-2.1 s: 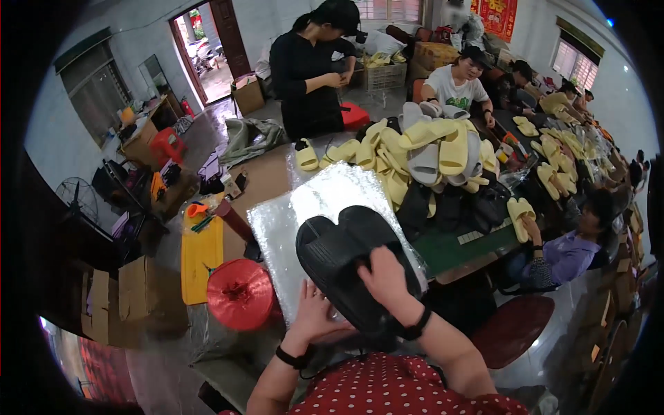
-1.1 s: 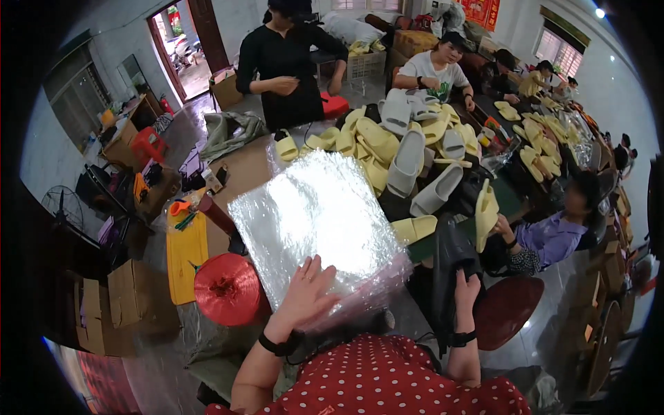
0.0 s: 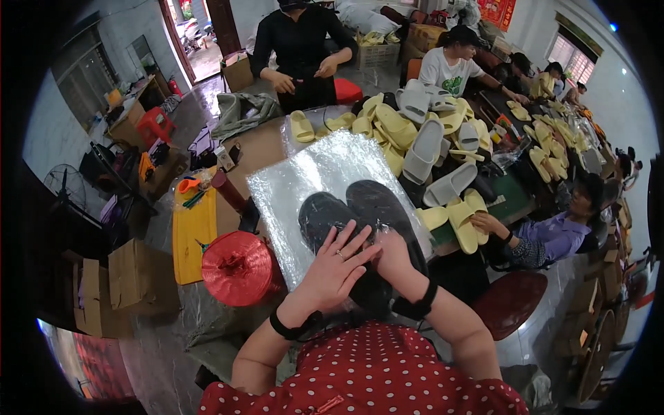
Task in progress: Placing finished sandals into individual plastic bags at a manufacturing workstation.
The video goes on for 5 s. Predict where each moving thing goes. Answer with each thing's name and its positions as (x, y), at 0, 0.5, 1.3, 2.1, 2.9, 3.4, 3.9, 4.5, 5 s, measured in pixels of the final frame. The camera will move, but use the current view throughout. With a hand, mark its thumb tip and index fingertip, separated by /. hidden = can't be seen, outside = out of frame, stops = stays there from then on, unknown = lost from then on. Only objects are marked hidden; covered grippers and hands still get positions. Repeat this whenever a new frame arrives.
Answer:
pair of black sandals: (361, 237) (337, 217) (337, 217) (337, 217) (337, 217) (346, 212) (329, 218) (262, 370) hidden
clear plastic bag: (334, 216) (331, 221) (342, 221) (351, 225) (343, 217) (347, 212) (328, 217) (261, 372) hidden
left hand: (359, 267)/(376, 245) (321, 281)/(318, 249) (293, 291)/(285, 270) (318, 318)/(317, 293) (318, 273)/(309, 277) (344, 254)/(335, 249) (347, 288)/(338, 267) (262, 377)/(262, 378) (240, 307)/(221, 296)
right hand: (361, 245)/(372, 245) (345, 254)/(351, 231) (420, 246)/(411, 229) (415, 246)/(413, 244) (390, 250)/(390, 238) (381, 249)/(403, 208) (368, 273)/(372, 234) (365, 255)/(360, 231) (357, 266)/(357, 240)

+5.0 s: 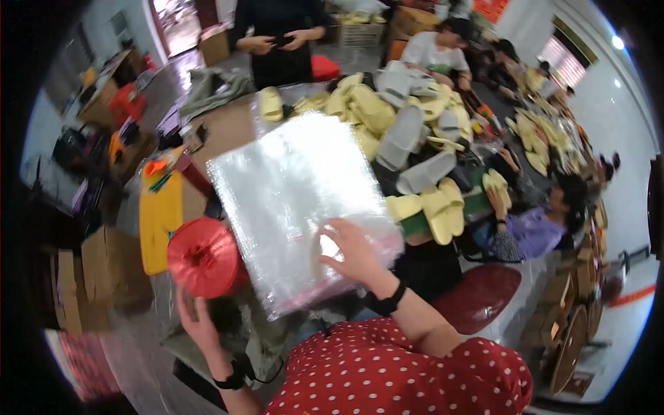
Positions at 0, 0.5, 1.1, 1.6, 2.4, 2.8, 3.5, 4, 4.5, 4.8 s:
pair of yellow sandals: (443, 210) (444, 207) (433, 219) (460, 215) (358, 197) (449, 241) (415, 280) (377, 294) (333, 235) (311, 191)
left hand: (204, 300)/(185, 288) (302, 272)/(291, 242) (296, 280)/(283, 247) (321, 270)/(303, 236) (330, 280)/(320, 240) (323, 299)/(317, 252) (324, 274)/(320, 244) (316, 258)/(318, 236) (334, 275)/(347, 249) (320, 287)/(337, 263)
right hand: (323, 257)/(324, 230) (436, 221)/(443, 213) (440, 220)/(441, 217) (473, 214)/(472, 205) (364, 201)/(371, 200) (458, 245)/(457, 239) (424, 293)/(427, 277) (385, 306)/(388, 295) (333, 241)/(336, 238) (310, 203)/(312, 183)

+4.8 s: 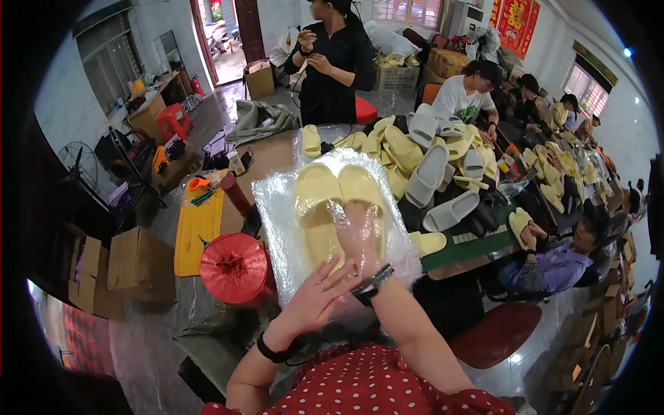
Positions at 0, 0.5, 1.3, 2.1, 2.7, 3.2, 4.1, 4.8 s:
pair of yellow sandals: (338, 213) (341, 221) (341, 221) (341, 221) (347, 218) (350, 209) (169, 285) (241, 338)
clear plastic bag: (334, 226) (330, 232) (333, 236) (334, 225) (335, 223) (338, 212) (170, 284) (241, 338)
left hand: (339, 297)/(355, 276) (288, 293)/(275, 270) (286, 308)/(290, 289) (298, 266)/(296, 281) (317, 258)/(298, 245) (321, 256)/(319, 236) (195, 320)/(198, 307) (209, 329)/(209, 334)
right hand: (338, 226)/(341, 209) (403, 257)/(408, 247) (401, 277)/(397, 271) (397, 239)/(403, 235) (357, 260)/(364, 246) (366, 252)/(397, 220) (335, 272)/(344, 238) (348, 269)/(352, 239)

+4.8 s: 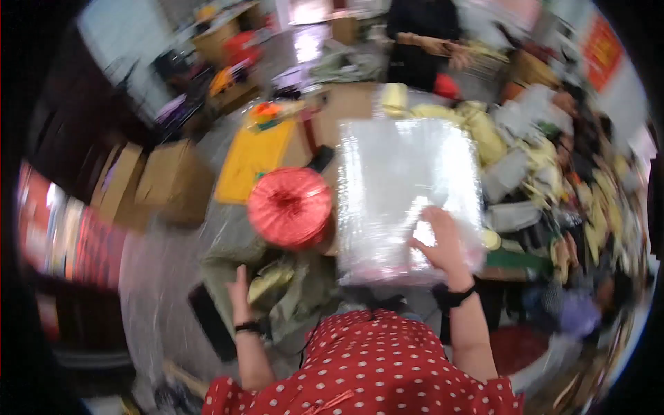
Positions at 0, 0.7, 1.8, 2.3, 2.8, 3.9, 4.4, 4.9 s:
pair of yellow sandals: (490, 240) (471, 233) (521, 226) (446, 184) (408, 187) (439, 189) (499, 274) (435, 294)
left hand: (238, 269)/(235, 273) (397, 247)/(397, 221) (396, 251)/(394, 224) (405, 249)/(403, 222) (409, 251)/(412, 226) (407, 258)/(406, 223) (396, 262)/(409, 229) (414, 234)/(421, 222)
right hand: (410, 242)/(423, 212) (481, 228)/(487, 222) (514, 238)/(521, 227) (455, 177)/(441, 171) (426, 190)/(434, 184) (438, 186)/(441, 187) (506, 274)/(507, 262) (436, 303)/(439, 293)

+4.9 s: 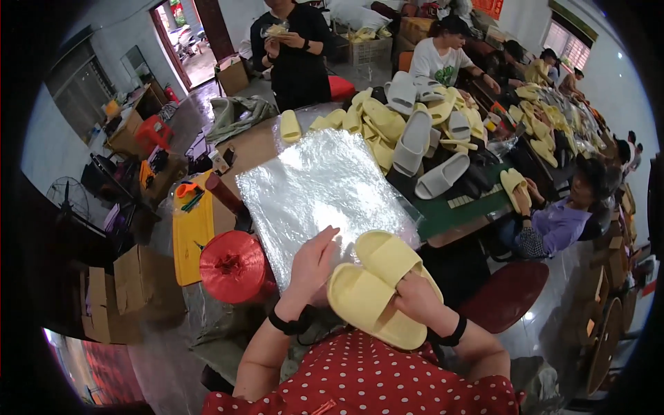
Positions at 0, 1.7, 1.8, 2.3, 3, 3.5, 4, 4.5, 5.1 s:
pair of yellow sandals: (384, 288) (319, 212) (319, 212) (319, 212) (319, 212) (322, 214) (326, 207) (326, 204) (221, 360)
clear plastic bag: (324, 213) (324, 221) (323, 222) (322, 211) (319, 212) (321, 213) (326, 207) (330, 203) (228, 359)
left hand: (333, 245)/(336, 232) (299, 302)/(297, 285) (303, 303)/(300, 286) (292, 260)/(298, 270) (328, 252)/(309, 232) (328, 249)/(290, 239) (325, 228)/(305, 221) (326, 250)/(322, 229) (237, 363)/(235, 360)
right hand: (391, 295)/(390, 285) (403, 240)/(396, 238) (402, 236)/(397, 234) (393, 203)/(400, 212) (347, 253)/(335, 228) (361, 223)/(360, 202) (362, 222)/(367, 194) (359, 226)/(361, 202) (352, 238)/(353, 214)

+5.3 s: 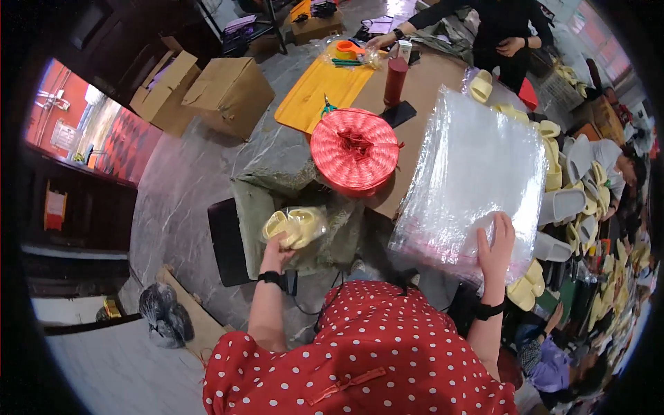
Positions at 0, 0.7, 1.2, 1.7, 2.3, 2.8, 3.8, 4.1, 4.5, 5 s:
pair of yellow sandals: (525, 285) (525, 285) (517, 286) (504, 286) (537, 263) (513, 216) (522, 311) (523, 313) (473, 283) (471, 285)
left hand: (285, 228)/(286, 226) (461, 239)/(471, 217) (439, 231)/(451, 210) (436, 227)/(443, 210) (452, 244)/(464, 219) (460, 252)/(471, 220) (458, 250)/(470, 236) (473, 225)/(475, 225) (475, 222)/(477, 224) (475, 217)/(481, 215)
right hand: (485, 233)/(501, 217) (496, 250)/(508, 237) (519, 302)/(522, 301) (510, 292)/(511, 291) (537, 275)/(555, 262) (519, 212)/(521, 220) (527, 318)/(537, 310) (525, 322)/(538, 314) (474, 305)/(488, 289) (476, 301)/(483, 298)

